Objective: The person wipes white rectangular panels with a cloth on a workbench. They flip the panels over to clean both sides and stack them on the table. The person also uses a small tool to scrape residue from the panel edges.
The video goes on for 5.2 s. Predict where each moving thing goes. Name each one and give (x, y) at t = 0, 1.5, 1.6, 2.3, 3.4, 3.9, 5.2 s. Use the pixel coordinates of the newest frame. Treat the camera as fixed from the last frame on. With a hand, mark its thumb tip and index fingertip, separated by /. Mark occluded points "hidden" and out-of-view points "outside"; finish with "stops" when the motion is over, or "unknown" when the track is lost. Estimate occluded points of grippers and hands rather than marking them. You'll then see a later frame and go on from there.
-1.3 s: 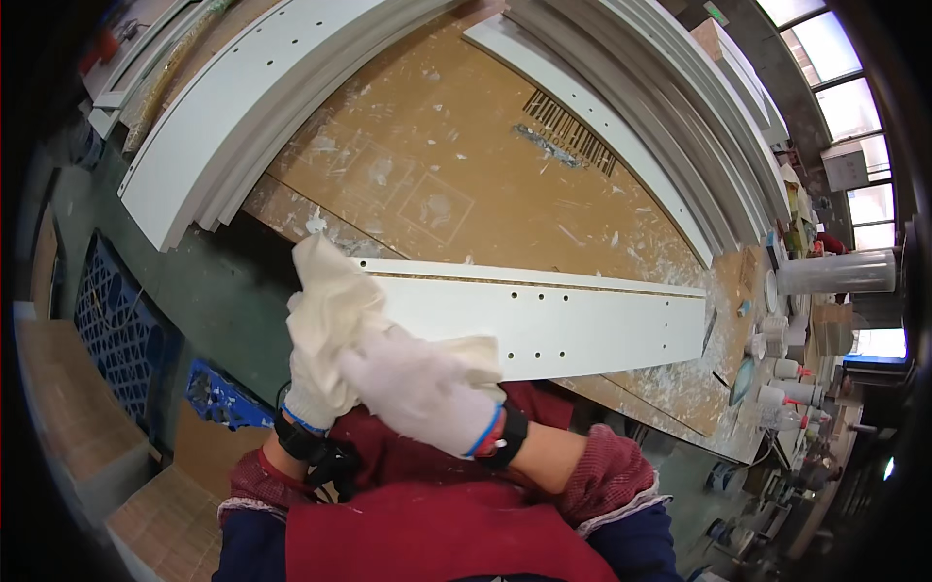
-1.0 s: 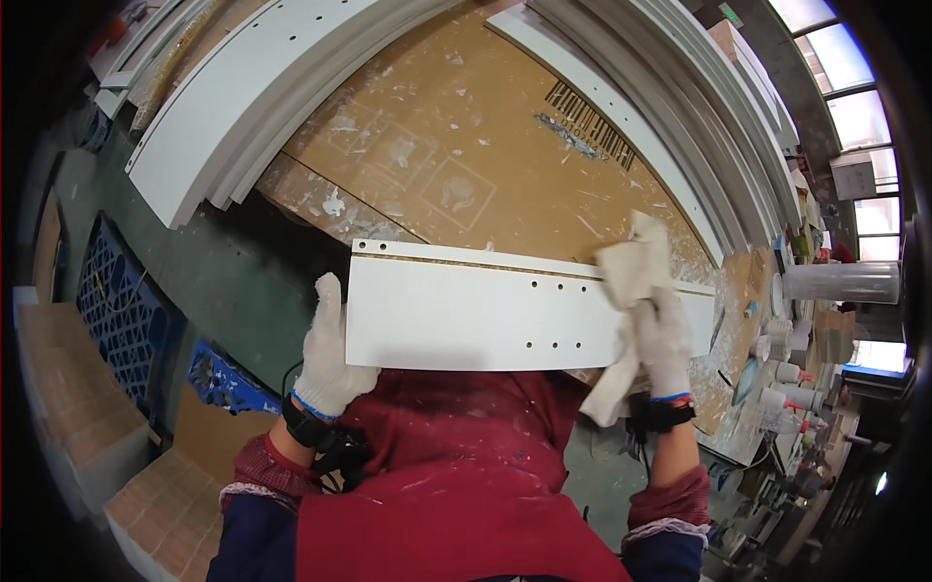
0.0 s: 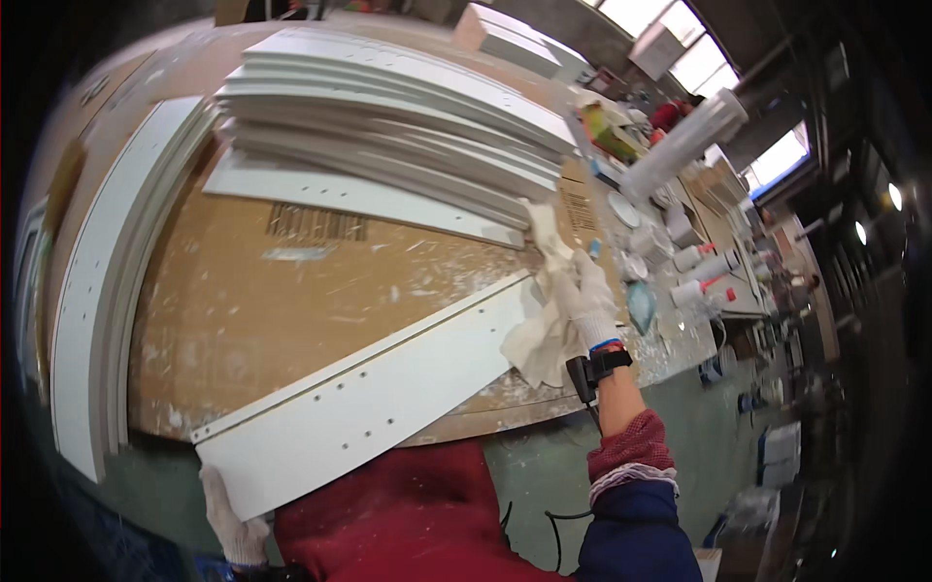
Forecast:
white rectangular panel: (371, 399) (342, 408) (341, 409) (362, 416) (361, 405) (342, 412) (321, 422)
cream wiping cloth: (545, 303) (531, 261) (531, 261) (531, 261) (536, 316) (413, 374) (386, 408)
clear plastic bottle with red cap: (702, 308) (469, 339) (460, 343) (679, 298) (685, 345) stops
left hand: (245, 495)/(211, 462) (198, 460)/(207, 446) (199, 461)/(208, 447) (205, 486)/(192, 460) (195, 465)/(201, 448) (232, 482)/(222, 459) (263, 508)/(234, 458)
right hand: (566, 276)/(585, 261) (480, 345)/(449, 316) (472, 347)/(436, 323) (679, 289)/(706, 271) (583, 325)/(595, 292) (476, 356)/(463, 342) (451, 357)/(451, 350)

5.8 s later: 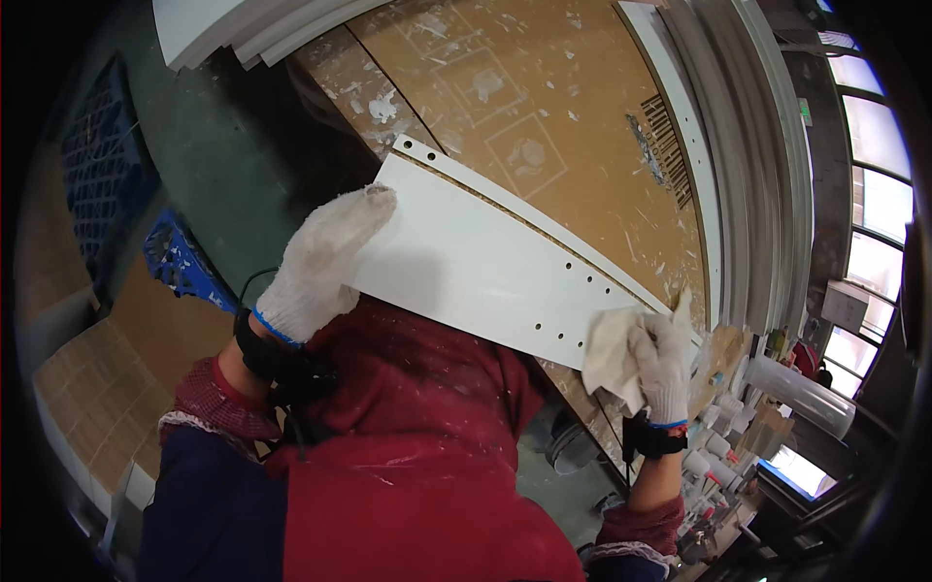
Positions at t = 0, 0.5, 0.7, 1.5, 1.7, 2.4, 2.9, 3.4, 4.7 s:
white rectangular panel: (521, 276) (516, 243) (517, 276) (532, 292) (502, 266) (529, 294) (552, 295) (576, 302) (475, 270)
cream wiping cloth: (623, 349) (529, 279) (633, 333) (502, 244) (583, 321) (615, 324) (664, 350) (727, 385) (574, 257)
left hand: (338, 274)/(386, 204) (349, 266)/(386, 205) (344, 266)/(380, 207) (388, 224)/(416, 196) (403, 256)/(415, 199) (337, 246)/(356, 202) (377, 221)/(401, 187) (319, 320)/(344, 296) (151, 250)/(225, 186)
right hand: (624, 329)/(626, 318) (466, 284)/(468, 268) (655, 323)/(662, 317) (403, 271)/(401, 242) (541, 335)/(537, 314) (627, 317)/(632, 302) (692, 350)/(696, 351) (771, 426)/(775, 418) (568, 336)/(597, 306)

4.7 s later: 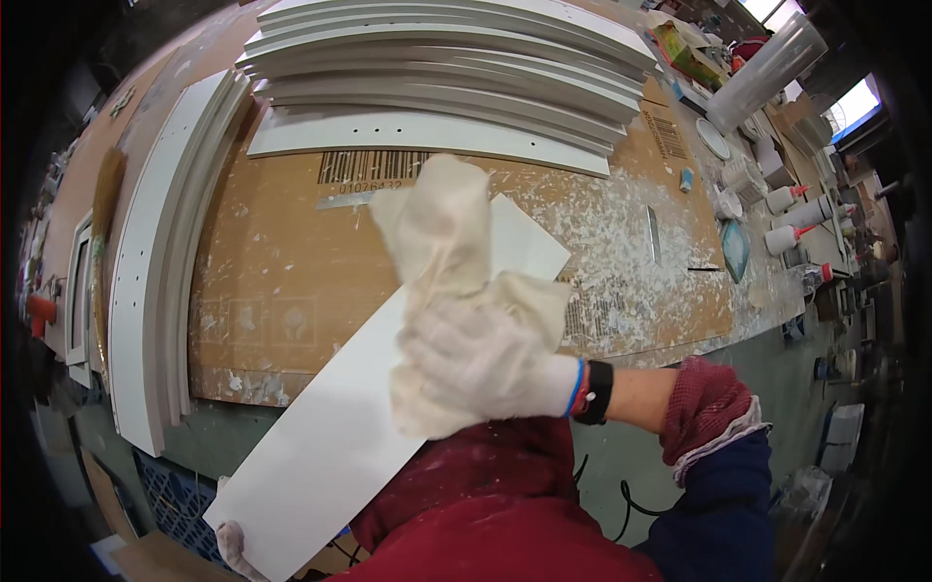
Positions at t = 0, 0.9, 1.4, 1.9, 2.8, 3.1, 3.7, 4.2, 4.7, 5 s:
white rectangular panel: (390, 381) (409, 409) (409, 397) (370, 432) (328, 446) (337, 430) (316, 430) (356, 398) (400, 373) (409, 389)
cream wiping cloth: (454, 284) (493, 243) (507, 219) (458, 217) (326, 419) (435, 278) (293, 504) (267, 449) (305, 483) (554, 230)
left hand: (218, 522)/(228, 475) (211, 528)/(215, 488) (213, 531)/(222, 489) (225, 516)/(232, 478) (235, 457)/(265, 429) (260, 446)/(287, 412) (241, 458)/(279, 426) (252, 444)/(275, 415) (285, 461)/(294, 421) (295, 471)/(301, 441)
right hand: (439, 375)/(419, 341) (495, 333)/(481, 318) (525, 283)/(524, 269) (502, 265)/(501, 225) (393, 409)/(375, 381) (464, 311)/(462, 274) (327, 459)/(306, 451) (327, 442)/(303, 429) (375, 453)/(369, 442) (574, 258)/(582, 244)

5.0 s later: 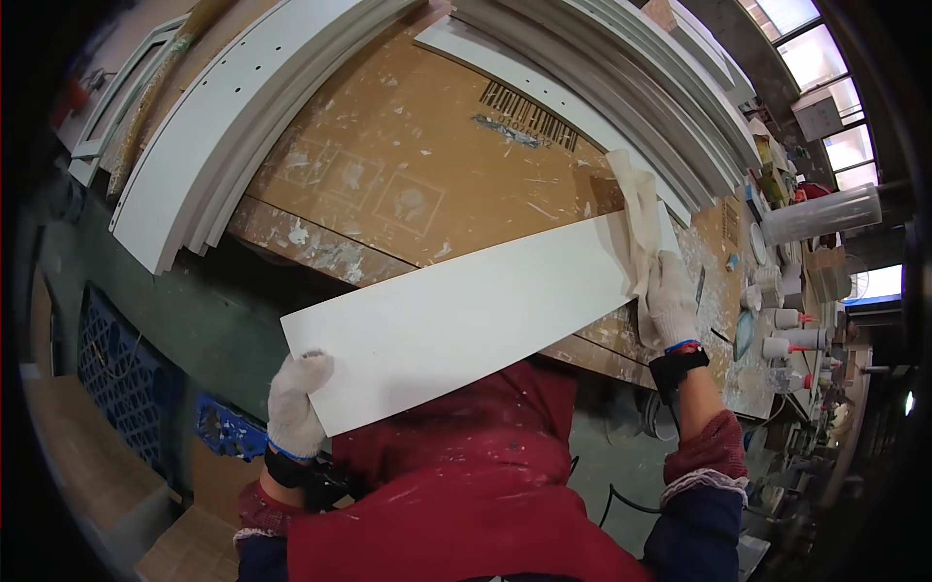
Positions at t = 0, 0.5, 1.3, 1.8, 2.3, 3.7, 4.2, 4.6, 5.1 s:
white rectangular panel: (481, 317) (519, 295) (478, 337) (431, 326) (423, 318) (426, 325) (427, 328) (421, 315) (417, 318)
cream wiping cloth: (638, 240) (406, 289) (461, 258) (677, 240) (665, 239) (689, 236) stops
clear plastic bottle with red cap: (778, 380) (778, 380) (778, 380) (778, 380) (778, 380) (692, 296) (685, 290) (771, 337) (764, 376)
left hand: (313, 364)/(330, 333) (315, 382)/(326, 357) (326, 381)/(337, 359) (193, 392)/(209, 376) (192, 391)/(206, 382) (187, 384)/(206, 366) (189, 385)/(205, 369) (203, 375)/(225, 360) (198, 382)/(221, 365)
right hand: (644, 269)/(651, 262) (503, 307)/(496, 282) (522, 288)/(520, 248) (694, 260)/(700, 252) (657, 263)/(661, 245) (699, 312)/(711, 276) (698, 305)/(703, 272) (756, 326)/(782, 322) (765, 366)/(772, 376)

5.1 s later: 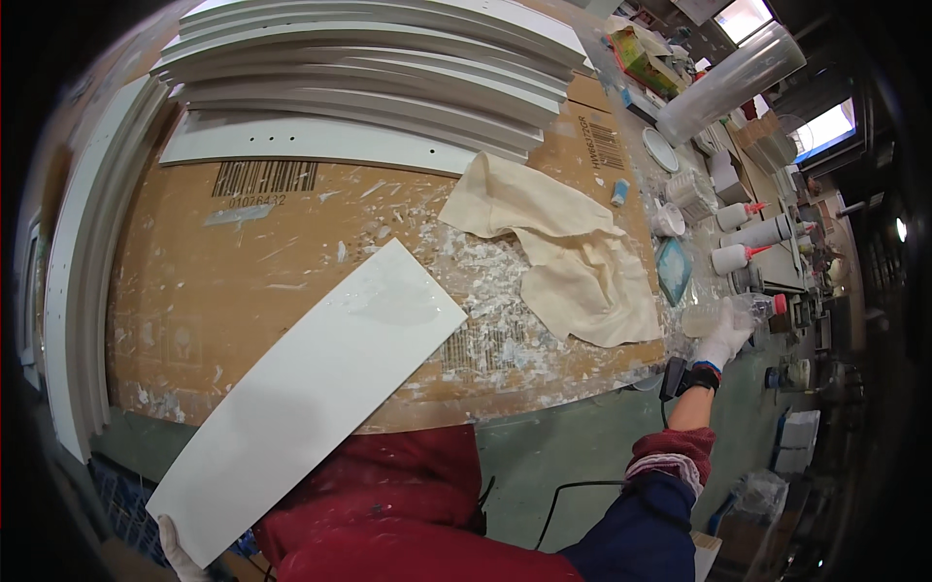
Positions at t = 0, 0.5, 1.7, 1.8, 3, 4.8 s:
white rectangular panel: (309, 393) (324, 396) (334, 428) (333, 428) (313, 436) (315, 419)
cream wiping cloth: (561, 247) (542, 226) (471, 267) (474, 255) (447, 271) (509, 238)
left hand: (158, 511)/(171, 492) (171, 518)/(180, 502) (191, 534)/(204, 536) (191, 534)/(203, 536) (168, 543)/(175, 538) (167, 531)/(174, 522)
right hand: (727, 299)/(741, 305) (580, 291)/(588, 250) (436, 291)/(456, 288) (444, 278)/(463, 275) (416, 302)/(429, 291) (440, 275)/(443, 264)

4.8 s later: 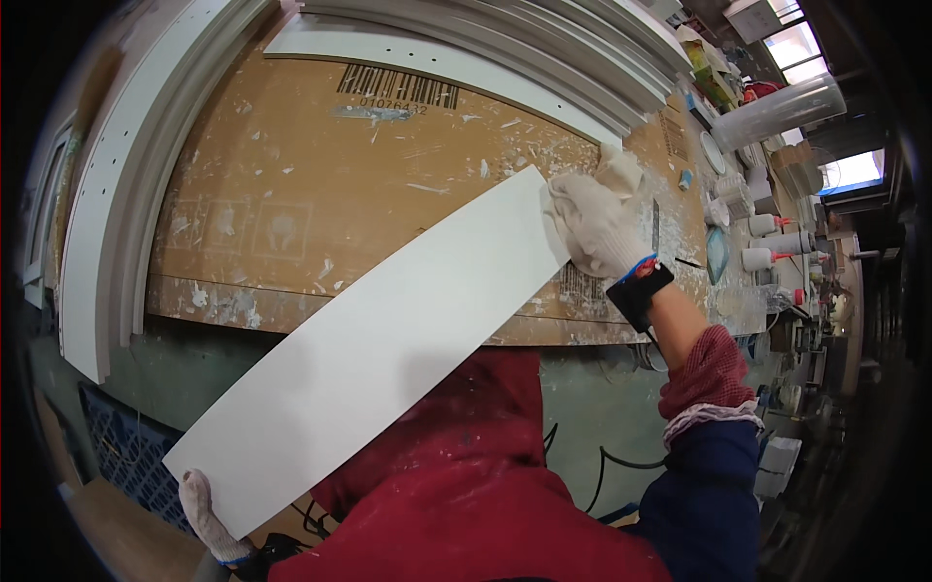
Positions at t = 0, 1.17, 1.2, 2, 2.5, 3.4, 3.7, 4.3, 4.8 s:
white rectangular panel: (379, 346) (374, 341) (375, 341) (363, 342) (355, 335) (372, 333) (376, 331) (381, 330) (386, 328)
cream wiping cloth: (600, 189) (573, 139) (582, 136) (557, 230) (595, 211) (674, 127) (673, 136) stops
small metal scraper blade: (655, 226) (655, 226) (655, 226) (655, 226) (655, 226) (655, 226) (655, 226) (613, 209) (495, 289)
left hand: (189, 478)/(197, 465) (190, 479)/(196, 466) (190, 478)/(197, 464) (179, 483)/(187, 466) (176, 480)/(185, 461) (196, 474)/(202, 458) (200, 476)/(209, 458) (214, 475)/(220, 460) (210, 476)/(216, 465)
right hand: (549, 208)/(549, 200) (528, 181)/(521, 170) (537, 183)/(531, 173) (521, 307)/(506, 301) (555, 257)/(550, 253) (702, 156)/(709, 147) (646, 220)/(654, 226) (615, 228)/(616, 225) (514, 307)/(514, 298)

